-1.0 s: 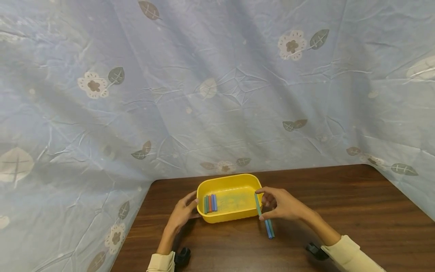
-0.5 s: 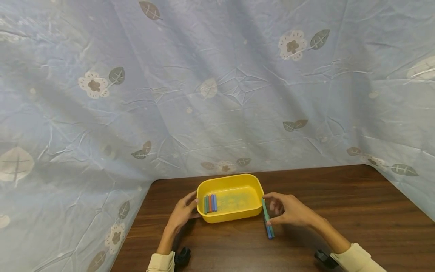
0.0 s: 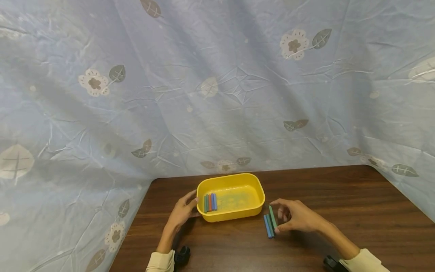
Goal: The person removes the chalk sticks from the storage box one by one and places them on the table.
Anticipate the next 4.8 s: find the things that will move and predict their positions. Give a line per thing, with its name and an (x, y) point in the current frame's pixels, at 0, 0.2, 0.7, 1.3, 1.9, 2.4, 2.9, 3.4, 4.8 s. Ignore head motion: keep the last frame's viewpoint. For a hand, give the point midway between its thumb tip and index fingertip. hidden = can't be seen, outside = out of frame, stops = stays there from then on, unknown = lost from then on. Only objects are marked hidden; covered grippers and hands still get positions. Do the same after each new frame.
right hand: (271, 216) (272, 219) (272, 223) (271, 226) (271, 226) (269, 213) (259, 193) (248, 189) (232, 192)

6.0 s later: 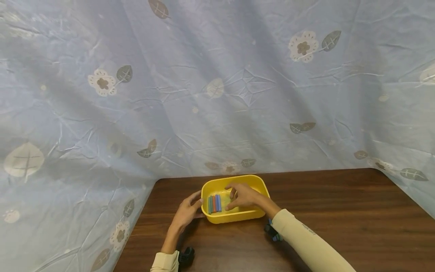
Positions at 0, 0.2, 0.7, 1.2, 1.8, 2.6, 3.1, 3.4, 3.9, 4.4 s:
light blue chalk stick: (220, 202) (220, 202) (220, 202) (220, 203) (221, 203) (226, 201) (234, 198) (236, 198) (242, 198) (249, 199)
right hand: (224, 198) (223, 199) (220, 201) (219, 202) (219, 203) (224, 200) (232, 196) (234, 196) (240, 197) (247, 197)

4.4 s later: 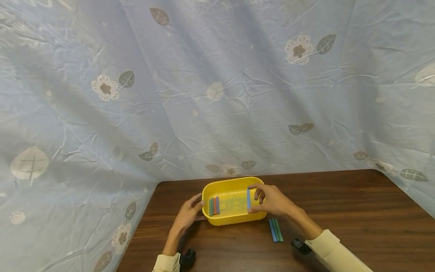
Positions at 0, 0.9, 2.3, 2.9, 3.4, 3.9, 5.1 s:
light blue chalk stick: (249, 200) (264, 206) (282, 225) stops
right hand: (247, 198) (262, 204) (279, 223) (279, 227) (279, 228) (279, 228) (268, 201)

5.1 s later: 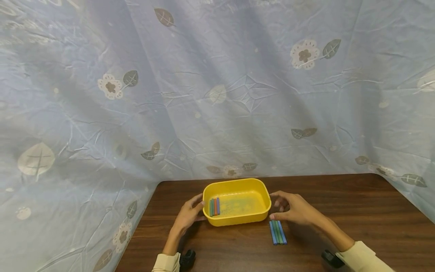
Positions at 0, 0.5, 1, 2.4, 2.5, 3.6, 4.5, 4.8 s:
right hand: (269, 204) (257, 195) (249, 191) (229, 197) (228, 197) (221, 202) (217, 205) (217, 206)

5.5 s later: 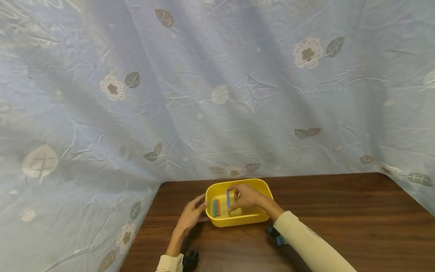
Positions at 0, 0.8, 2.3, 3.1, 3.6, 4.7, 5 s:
violet-blue chalk stick: (228, 201) (236, 200) (255, 203) (269, 211) (274, 216) (289, 229) (289, 230)
right hand: (227, 200) (234, 198) (253, 201) (267, 208) (272, 213) (287, 226) (287, 227)

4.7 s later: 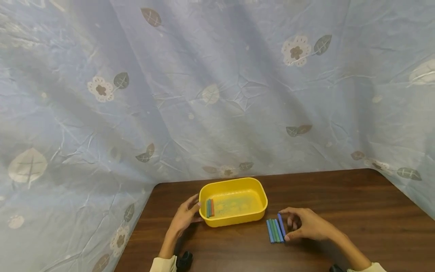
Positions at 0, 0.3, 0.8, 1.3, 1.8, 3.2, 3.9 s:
right hand: (280, 223) (280, 224) (280, 228) (279, 228) (280, 229) (258, 200) (238, 197)

